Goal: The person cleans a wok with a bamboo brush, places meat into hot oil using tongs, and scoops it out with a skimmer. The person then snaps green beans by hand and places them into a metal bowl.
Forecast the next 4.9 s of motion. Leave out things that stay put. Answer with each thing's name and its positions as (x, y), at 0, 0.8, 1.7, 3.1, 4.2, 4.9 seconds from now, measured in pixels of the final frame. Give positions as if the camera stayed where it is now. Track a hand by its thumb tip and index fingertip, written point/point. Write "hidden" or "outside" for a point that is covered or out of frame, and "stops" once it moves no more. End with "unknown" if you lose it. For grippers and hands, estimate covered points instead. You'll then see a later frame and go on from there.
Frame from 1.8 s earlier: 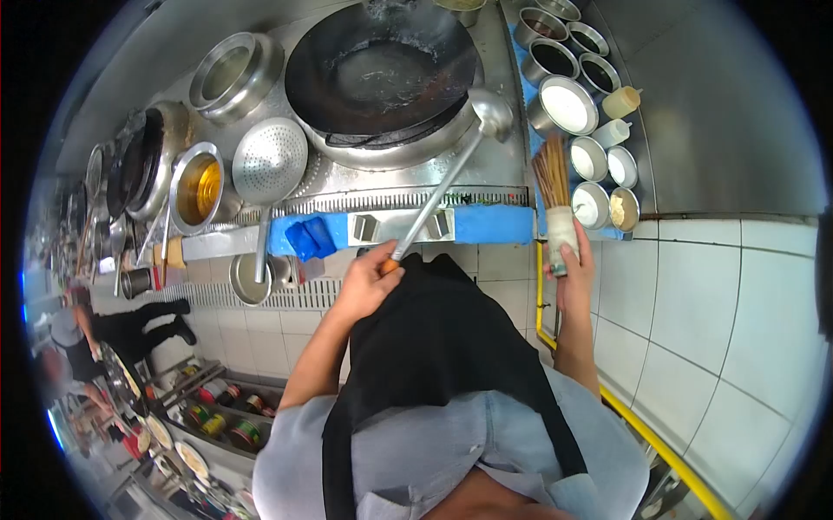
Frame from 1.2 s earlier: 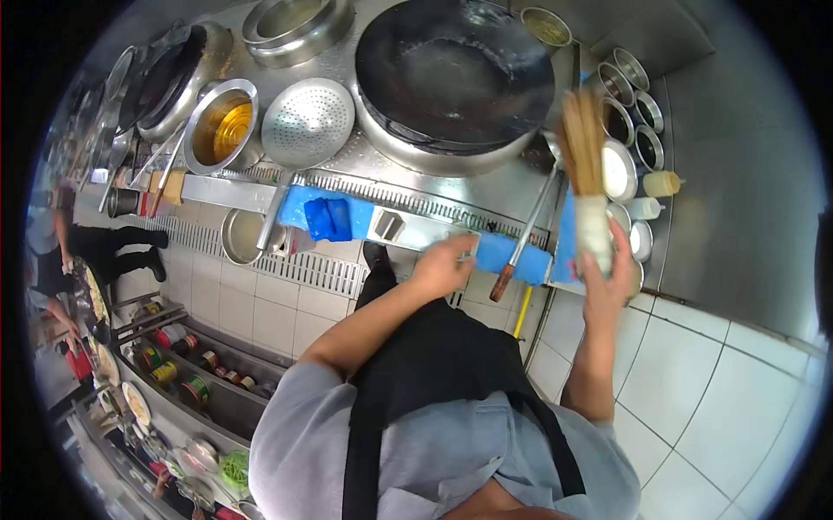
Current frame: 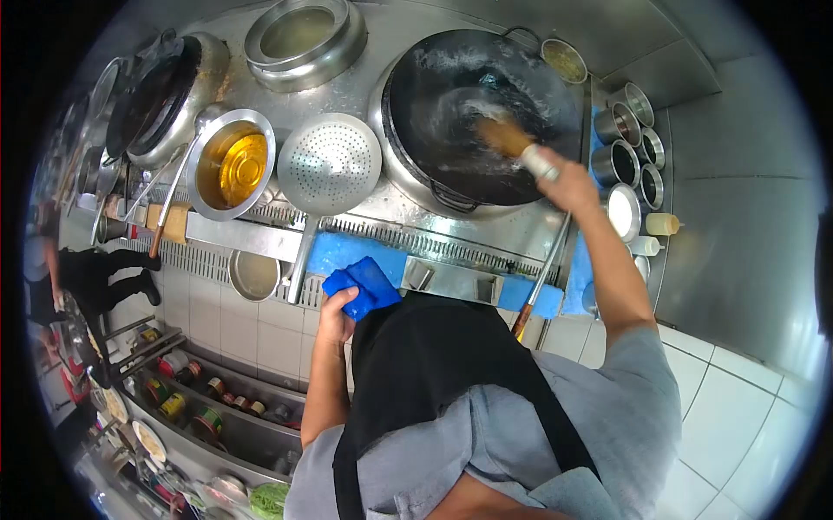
bamboo wok brush: (521, 148) (456, 107) (482, 151) (477, 88) (478, 89) (509, 154)
folded dark blue cloth: (363, 286) (441, 225) (460, 209) (463, 210) (394, 278) (429, 249)
left hand: (354, 287)/(355, 270) (420, 190)/(443, 199) (458, 194)/(457, 196) (462, 194)/(460, 194) (386, 257)/(395, 255) (409, 218)/(428, 227)
right hand: (542, 181)/(541, 148) (463, 146)/(472, 113) (510, 192)/(502, 153) (475, 120)/(487, 91) (472, 124)/(484, 101) (536, 184)/(521, 151)

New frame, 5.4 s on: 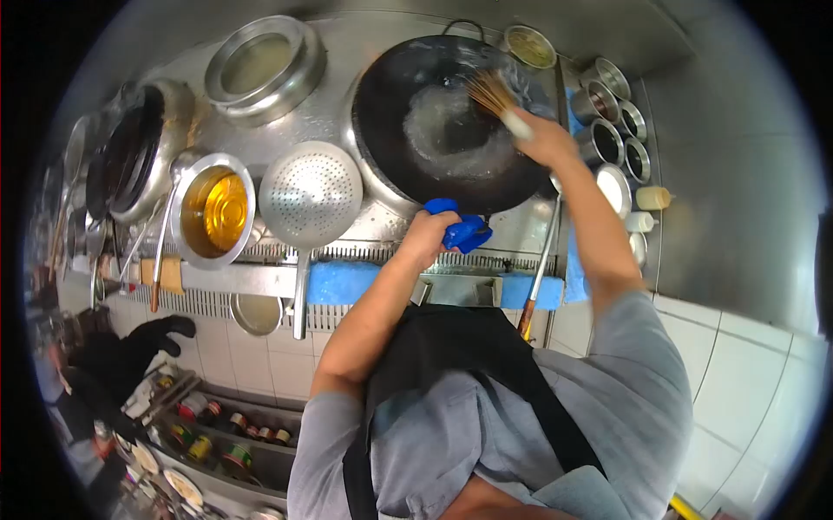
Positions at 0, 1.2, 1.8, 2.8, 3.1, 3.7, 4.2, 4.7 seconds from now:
long steel ladle with wooden grip: (545, 250) (545, 250) (554, 249) (564, 246) (574, 270) (557, 259) stops
bamboo wok brush: (502, 107) (556, 201) (513, 257) stops
folded dark blue cloth: (461, 227) (456, 223) (472, 265) (453, 236) (435, 222) (455, 289) (447, 291) (447, 291)
black two-handled wok: (454, 125) (466, 129) (473, 161) (495, 128) (462, 126) (457, 115) stops
left hand: (458, 214)/(457, 213) (463, 209)/(460, 211) (477, 260)/(476, 261) (470, 237)/(453, 219) (442, 212)/(439, 211) (470, 291)/(449, 267) (390, 441)/(381, 445) (325, 457)/(317, 454)
right hand: (520, 142)/(515, 109) (552, 257)/(580, 226) (526, 318)/(534, 306) (560, 337)/(558, 327) (561, 356)/(565, 351) (490, 319)/(486, 310) (465, 279)/(457, 280) (433, 313)/(434, 312)

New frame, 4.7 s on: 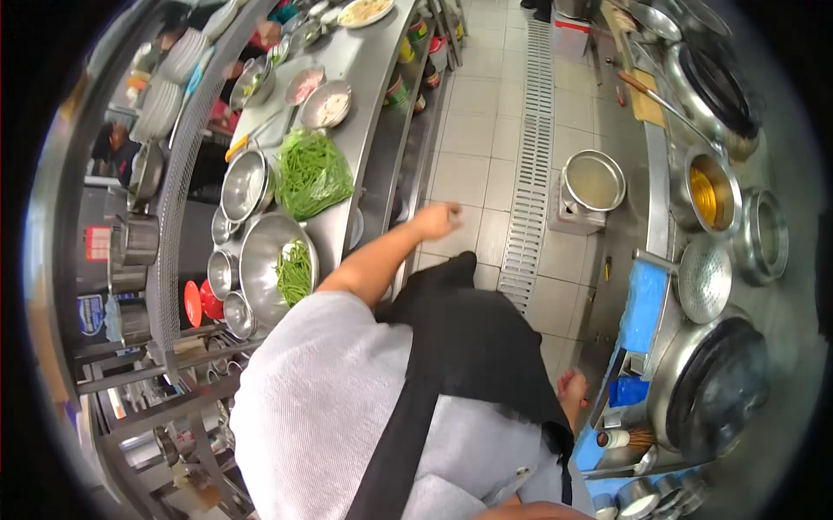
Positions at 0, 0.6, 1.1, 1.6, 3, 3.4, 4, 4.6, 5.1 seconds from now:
small steel bowl: (306, 86) (307, 87) (314, 69) outside outside outside outside outside outside
raw pink meat slices: (307, 88) (308, 89) (313, 71) outside outside outside outside outside outside
long metal tongs: hidden hidden hidden hidden (660, 21) outside (708, 37) (707, 30) (658, 2)
left hand: (462, 225)/(457, 213) (294, 106)/(297, 114) (295, 90)/(300, 94) (377, 1)/(379, 2) outside outside outside (625, 1)/(622, 1) outside
right hand: (575, 365)/(572, 365) (549, 286)/(553, 285) (566, 151)/(568, 154) (603, 57)/(603, 65) (629, 4)/(636, 19) outside (707, 42)/(717, 45) (703, 31)/(716, 37) (658, 3)/(669, 7)

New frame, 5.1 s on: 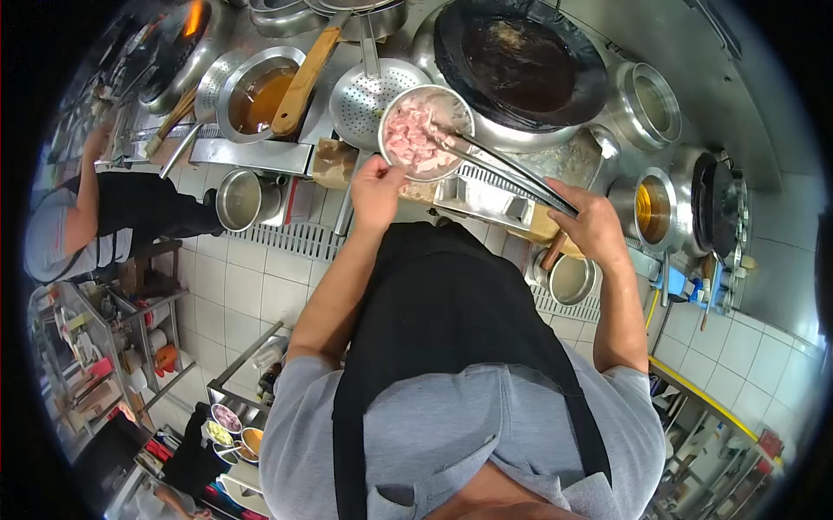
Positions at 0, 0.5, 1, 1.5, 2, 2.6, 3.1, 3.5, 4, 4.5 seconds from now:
small steel bowl: (426, 133) (426, 124) (417, 129) (434, 130) (430, 141) (443, 115) (430, 124) (428, 129) (449, 119) (438, 102)
raw pink meat slices: (418, 138) (424, 131) (413, 136) (433, 142) (428, 153) (433, 123) (429, 134) (427, 138) (440, 128) (435, 114)
long metal tongs: (506, 172) (572, 89) (559, 108) (548, 145) (561, 82) (524, 163) (581, 118) (604, 100) (532, 153) (571, 94)
left hand: (401, 166)/(398, 173) (408, 158)/(407, 164) (403, 167)/(402, 172) (418, 163)/(417, 166) (414, 175)/(414, 180) (423, 158)/(421, 163) (419, 159)/(418, 164) (417, 164)/(416, 169) (431, 156)/(430, 164) (426, 135)/(425, 141)
right hand: (559, 215)/(554, 181) (604, 132)/(608, 109) (604, 166)/(609, 132) (596, 195)/(596, 163) (587, 115)/(591, 92) (580, 204)/(574, 168) (613, 159)/(616, 134) (625, 151)/(634, 127) (582, 197)/(576, 164) (611, 155)/(611, 125)

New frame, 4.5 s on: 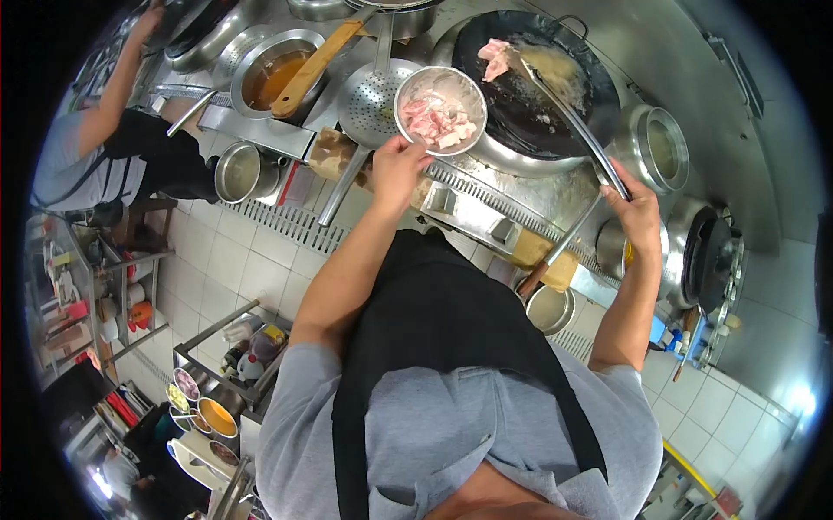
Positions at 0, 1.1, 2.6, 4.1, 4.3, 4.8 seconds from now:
small steel bowl: (440, 110) (442, 111) (450, 93) (474, 96) (488, 98) (464, 79)
raw pink meat slices: (435, 122) (434, 120) (438, 102) (461, 107) (471, 100) (455, 89)
long metal tongs: (574, 123) (538, 169) (552, 168) (554, 176) (543, 169) (564, 156)
left hand: (422, 141)/(420, 147) (419, 145)/(418, 149) (434, 133)/(429, 141) (452, 130)/(447, 140) (461, 131)/(455, 141) (443, 112)/(441, 118)
right hand: (604, 190)/(610, 160) (581, 222)/(581, 189) (576, 221)/(585, 184) (587, 231)/(594, 199) (580, 227)/(584, 194) (589, 207)/(598, 186)

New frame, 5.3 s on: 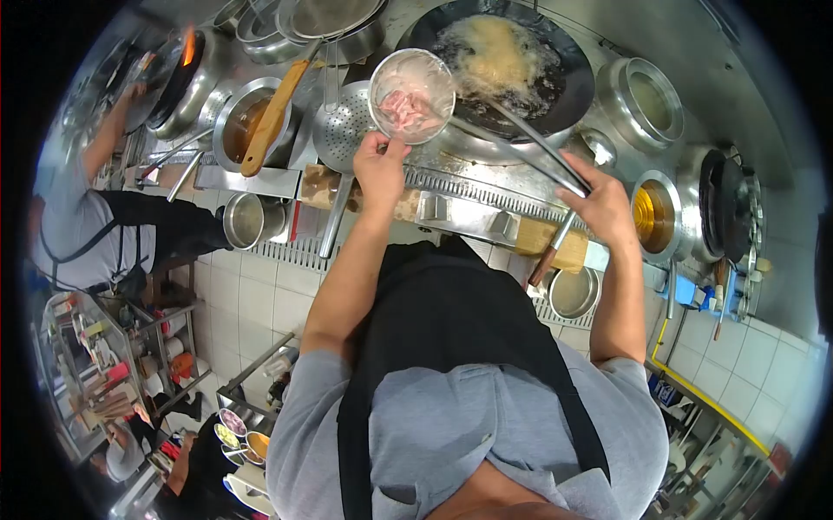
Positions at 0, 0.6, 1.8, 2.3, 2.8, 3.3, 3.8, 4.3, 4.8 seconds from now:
small steel bowl: (411, 96) (413, 77) (437, 82) (453, 75) (411, 124) (367, 187) (365, 214) (330, 260) (336, 367)
raw pink meat slices: (405, 109) (408, 91) (433, 94) (450, 88) (471, 44) hidden hidden hidden hidden
long metal tongs: (535, 147) (549, 143) (582, 134) (514, 137) (511, 76) (538, 192) (487, 208) (475, 200) (475, 200)
left hand: (400, 135)/(396, 144) (402, 113)/(400, 121) (420, 117)/(418, 124) (435, 114)/(430, 122) (399, 166)/(394, 172) (353, 224)/(352, 227) (346, 248)/(344, 251) (329, 298)/(329, 306) (354, 395)/(356, 399)
right hand: (562, 190)/(567, 153) (583, 197)/(588, 174) (596, 177)/(608, 159) (555, 191)/(559, 159) (538, 109)/(549, 89) (531, 260)/(559, 243) (480, 236)/(505, 217) (477, 268)/(484, 254) (475, 258)/(480, 250)

